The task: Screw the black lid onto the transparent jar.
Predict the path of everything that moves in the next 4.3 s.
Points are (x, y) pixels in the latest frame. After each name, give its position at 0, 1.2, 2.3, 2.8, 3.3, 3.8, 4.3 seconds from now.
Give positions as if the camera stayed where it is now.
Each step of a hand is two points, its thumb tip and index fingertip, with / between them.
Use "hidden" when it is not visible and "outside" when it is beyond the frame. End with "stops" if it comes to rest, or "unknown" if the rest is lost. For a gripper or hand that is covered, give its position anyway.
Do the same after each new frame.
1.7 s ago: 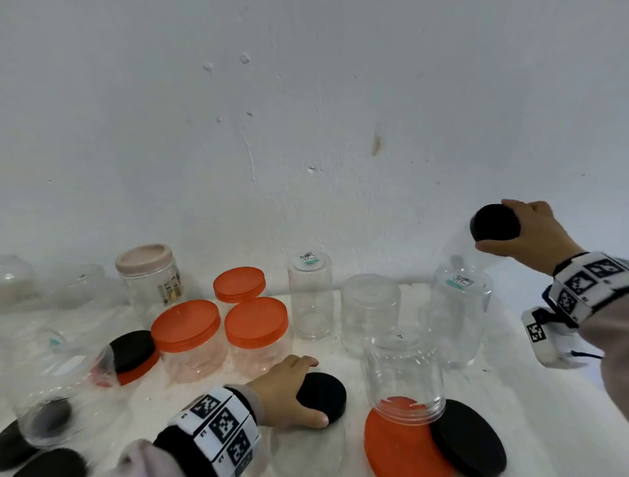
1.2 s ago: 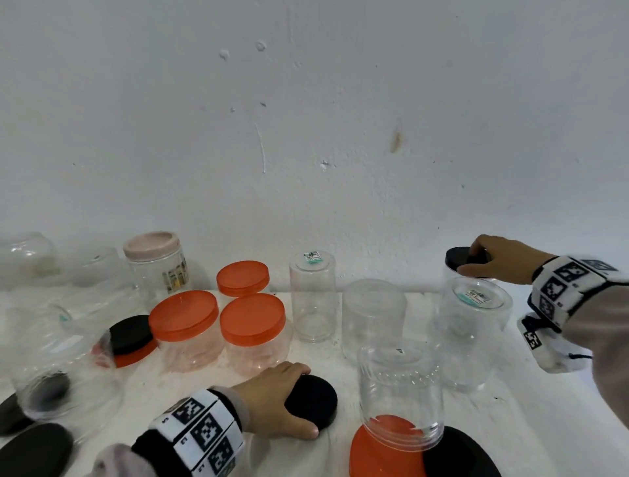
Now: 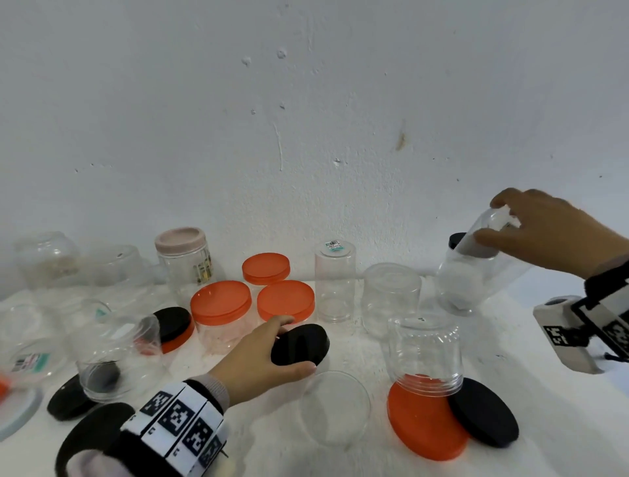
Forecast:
black lid: (301, 345) (148, 312) (205, 330) (211, 341) (205, 342) stops
tall transparent jar: (486, 256) (248, 326) (233, 392) (234, 393) (227, 395) stops
left hand: (316, 364)/(298, 313) (137, 314)/(147, 284) (213, 360)/(207, 287) (212, 383)/(211, 289) (227, 407)/(217, 330) stops
right hand: (475, 235)/(489, 207) (233, 372)/(242, 363) (204, 427)/(227, 334) (214, 429)/(233, 336) (185, 377)/(191, 299) (190, 384)/(178, 323) (198, 388)/(167, 334)

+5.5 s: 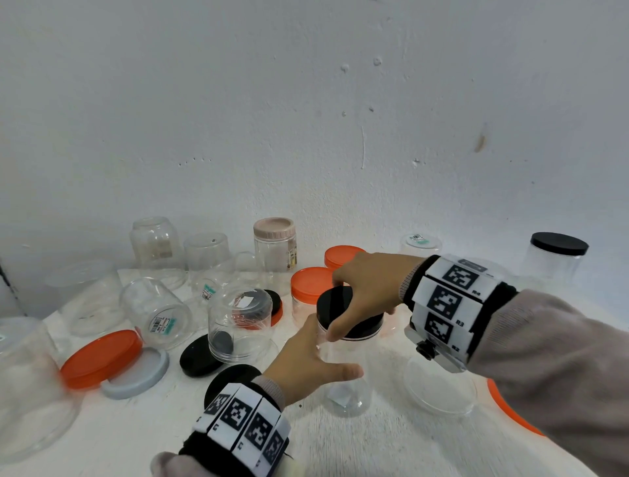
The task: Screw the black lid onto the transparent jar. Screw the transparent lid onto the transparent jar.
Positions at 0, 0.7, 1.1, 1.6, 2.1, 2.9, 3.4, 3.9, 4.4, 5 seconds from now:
black lid: (350, 311) (350, 311) (350, 311) (350, 311) (349, 311) (350, 312) (349, 314) (350, 314) (367, 290) outside
tall transparent jar: (348, 366) (348, 366) (348, 367) (348, 366) (347, 365) (348, 366) (348, 369) (349, 369) (355, 338) (612, 211)
left hand: (363, 366)/(339, 307) (364, 366)/(338, 307) (364, 366)/(339, 304) (365, 367)/(339, 308) (364, 367)/(339, 306) (364, 367)/(339, 307) (361, 369)/(339, 305) (362, 369)/(340, 305) (355, 377)/(335, 319) (427, 382)/(406, 336)
right hand: (323, 335)/(343, 299) (324, 336)/(353, 303) (338, 343)/(324, 292) (326, 335)/(346, 300) (341, 342)/(319, 292) (334, 342)/(330, 299) (327, 339)/(343, 306) (321, 337)/(349, 306) (345, 307)/(355, 290) (601, 194)/outside

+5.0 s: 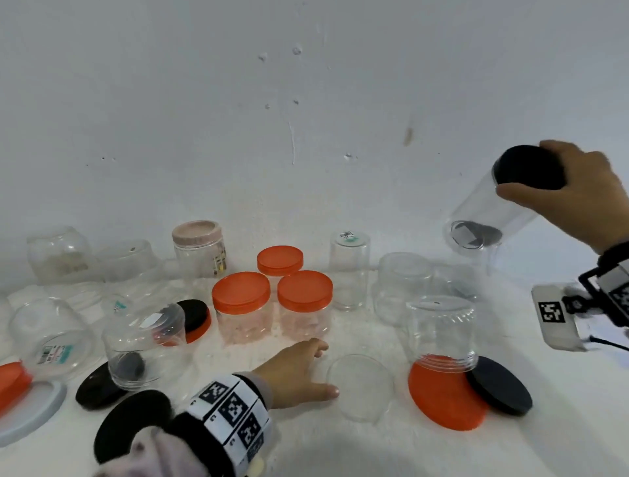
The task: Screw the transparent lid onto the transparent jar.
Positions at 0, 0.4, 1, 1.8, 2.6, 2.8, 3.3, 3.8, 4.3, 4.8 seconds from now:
black lid: (530, 170) (518, 237) hidden hidden hidden (508, 252) stops
tall transparent jar: (496, 208) (508, 278) (497, 291) stops
transparent lid: (360, 387) (363, 386) (357, 376) (331, 361) (258, 322) (225, 321) (186, 328) (195, 315) (240, 328) (256, 338)
wide transparent jar: (403, 287) (403, 287) (403, 287) (408, 278) (374, 241) (328, 270) (232, 356) (237, 358) (247, 387) (249, 387)
left hand: (342, 389)/(330, 340) (379, 422)/(364, 347) (373, 408)/(354, 336) (352, 385)/(321, 318) (281, 327)/(254, 303) (239, 308)/(221, 294) (187, 314)/(181, 296) (198, 316)/(188, 286) (258, 351)/(230, 288) (276, 368)/(251, 292)
right hand: (497, 189)/(535, 148) (499, 254)/(520, 226) (457, 250)/(482, 233) (399, 285)/(405, 242) (372, 259)/(387, 195) (338, 273)/(364, 227) (273, 352)/(289, 352) (254, 386)/(274, 336) (265, 421)/(278, 334) (261, 410)/(273, 332)

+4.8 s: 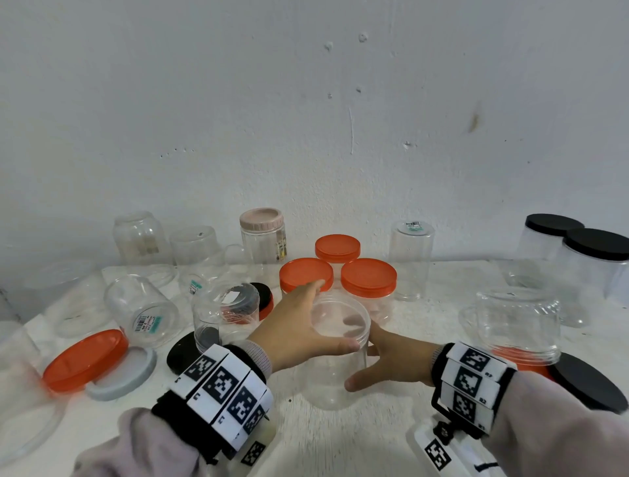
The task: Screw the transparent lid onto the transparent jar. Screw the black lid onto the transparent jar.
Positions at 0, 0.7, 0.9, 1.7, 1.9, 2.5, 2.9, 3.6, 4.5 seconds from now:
transparent lid: (338, 317) (327, 321) (328, 320) (326, 321) (326, 321) (325, 321) (326, 322) (325, 323) (346, 309)
wide transparent jar: (335, 361) (331, 363) (332, 364) (332, 363) (332, 363) (330, 363) (329, 365) (329, 365) (352, 342)
left hand: (361, 345)/(326, 274) (341, 375)/(316, 304) (340, 373)/(313, 304) (339, 372)/(313, 307) (339, 373)/(315, 307) (339, 370)/(314, 306) (339, 373)/(315, 306) (339, 372)/(316, 305) (352, 357)/(332, 272)
right hand: (341, 386)/(342, 315) (323, 355)/(306, 289) (326, 356)/(298, 293) (311, 353)/(303, 299) (307, 345)/(322, 297) (316, 356)/(307, 291) (302, 349)/(313, 297) (303, 352)/(310, 295) (387, 244)/(395, 214)

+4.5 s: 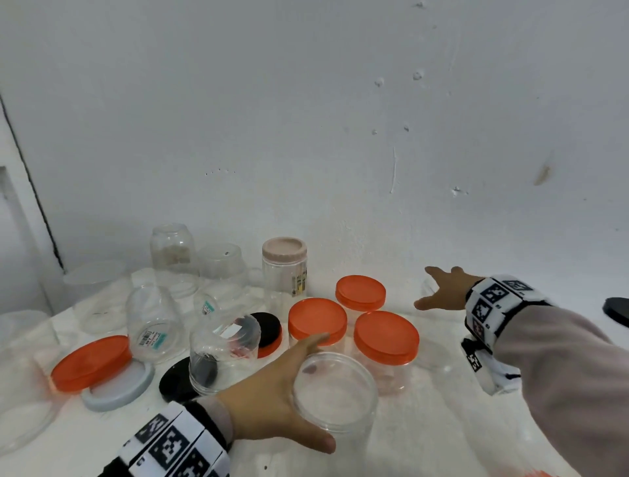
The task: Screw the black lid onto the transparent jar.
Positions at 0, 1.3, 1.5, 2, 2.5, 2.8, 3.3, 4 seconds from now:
transparent lid: (335, 388) (341, 244) (339, 255) (341, 273) (335, 275) stops
wide transparent jar: (336, 431) (342, 267) (337, 279) (340, 295) (334, 294) stops
tall transparent jar: (436, 320) (537, 341) (536, 347) (555, 360) outside outside outside outside
left hand: (336, 447)/(334, 333) (352, 268)/(324, 231) (357, 269)/(323, 247) (358, 281)/(331, 260) (466, 311)/(456, 291) outside outside outside
right hand: (414, 303)/(430, 267) (500, 375)/(496, 306) (493, 383)/(493, 312) (526, 385)/(547, 322) outside outside outside outside

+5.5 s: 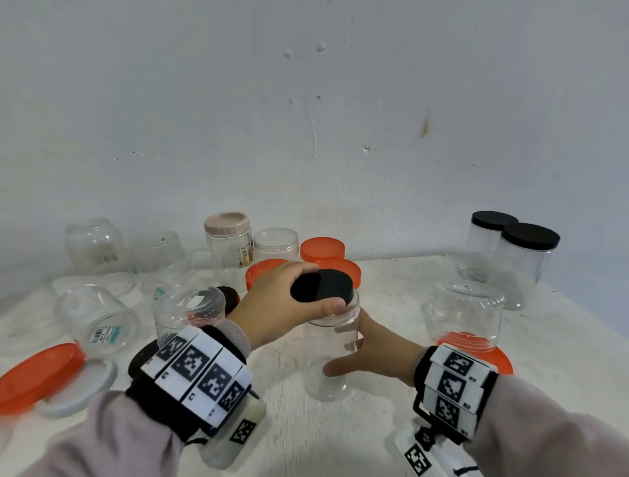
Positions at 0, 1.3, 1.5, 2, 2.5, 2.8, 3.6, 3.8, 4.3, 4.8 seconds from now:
black lid: (322, 287) (327, 300) stops
left hand: (343, 302)/(328, 264) (347, 350)/(326, 291) (346, 352)/(323, 295) (346, 351)/(322, 295) (346, 350)/(325, 294) (345, 351)/(322, 294) (347, 350)/(325, 298) (346, 351)/(325, 296) (346, 349)/(322, 298) (346, 350)/(322, 300)
right hand: (319, 368)/(332, 308) (311, 324)/(302, 268) (316, 331)/(297, 279) (320, 333)/(296, 284) (296, 321)/(318, 288) (313, 331)/(303, 283) (299, 319)/(322, 291) (301, 319)/(321, 289) (295, 317)/(313, 286) (293, 317)/(318, 288)

